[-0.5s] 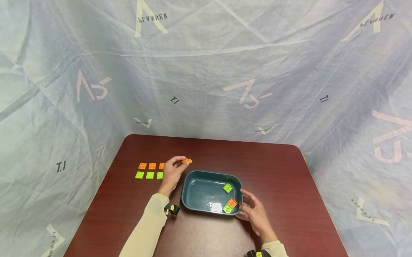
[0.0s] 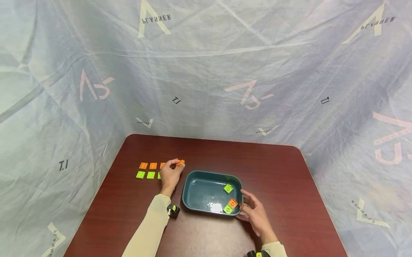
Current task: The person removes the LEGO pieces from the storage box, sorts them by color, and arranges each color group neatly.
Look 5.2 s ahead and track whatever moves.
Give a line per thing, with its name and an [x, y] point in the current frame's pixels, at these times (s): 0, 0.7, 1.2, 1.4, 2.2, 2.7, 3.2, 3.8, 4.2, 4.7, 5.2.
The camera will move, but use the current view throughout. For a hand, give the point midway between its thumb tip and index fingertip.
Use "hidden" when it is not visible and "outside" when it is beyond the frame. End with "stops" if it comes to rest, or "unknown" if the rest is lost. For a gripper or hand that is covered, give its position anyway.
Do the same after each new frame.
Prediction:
green square LEGO piece: [229, 188] [229, 188] [229, 188] [229, 188] [229, 188] [229, 188] [229, 188] [229, 188] [233, 187] [235, 189] [239, 188]
left hand: [182, 163] [178, 165] [178, 166] [178, 166] [178, 165] [181, 164] [210, 172] [231, 186] [233, 187] [236, 188] [239, 188]

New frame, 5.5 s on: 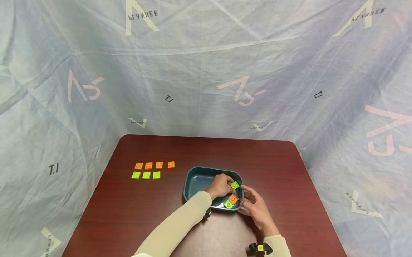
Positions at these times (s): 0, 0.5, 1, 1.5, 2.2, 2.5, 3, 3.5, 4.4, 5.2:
green square LEGO piece: [235, 185] [236, 186] [233, 184] [228, 179] [216, 173] [209, 170] [195, 165] [174, 166] [167, 174] [166, 173]
left hand: [236, 187] [236, 187] [235, 187] [230, 179] [217, 174] [209, 173] [195, 167] [174, 167] [168, 175] [166, 175]

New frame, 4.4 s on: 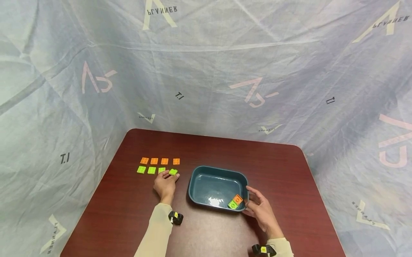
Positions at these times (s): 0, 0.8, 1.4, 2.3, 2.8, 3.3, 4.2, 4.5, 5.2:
left hand: [174, 173] [172, 172] [171, 172] [175, 166] [190, 166] [210, 174] [228, 193] [230, 198] [235, 202]

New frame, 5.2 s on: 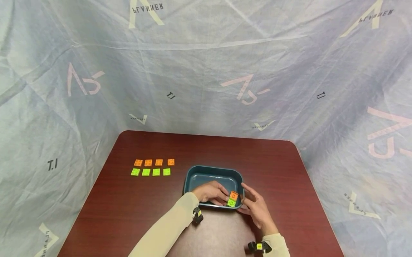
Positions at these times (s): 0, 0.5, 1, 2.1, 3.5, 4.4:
green square LEGO piece: [231, 203] [236, 202] [235, 198] [223, 186] [181, 170] [134, 170]
left hand: [230, 200] [232, 202] [233, 198] [223, 183] [179, 170] [131, 170]

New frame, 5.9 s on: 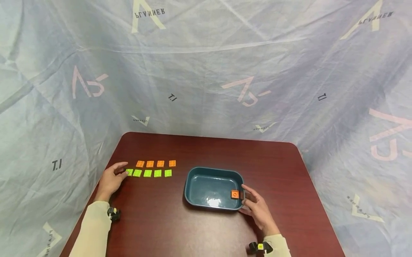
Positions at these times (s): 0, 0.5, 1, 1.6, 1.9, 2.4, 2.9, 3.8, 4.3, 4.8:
left hand: [128, 168] [160, 170] [188, 173] [220, 180] [230, 182] [236, 187] [238, 190] [238, 195] stops

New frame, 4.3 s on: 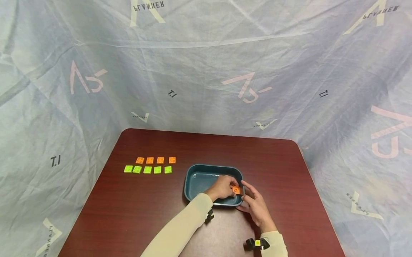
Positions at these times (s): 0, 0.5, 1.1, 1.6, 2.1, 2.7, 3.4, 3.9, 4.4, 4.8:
orange square LEGO piece: [236, 190] [235, 189] [234, 182] [231, 178] [227, 173] [219, 170] [211, 170] [196, 167] [186, 165] [176, 164]
left hand: [238, 192] [237, 191] [238, 184] [234, 177] [229, 174] [220, 172] [211, 170] [196, 166] [185, 165] [175, 164]

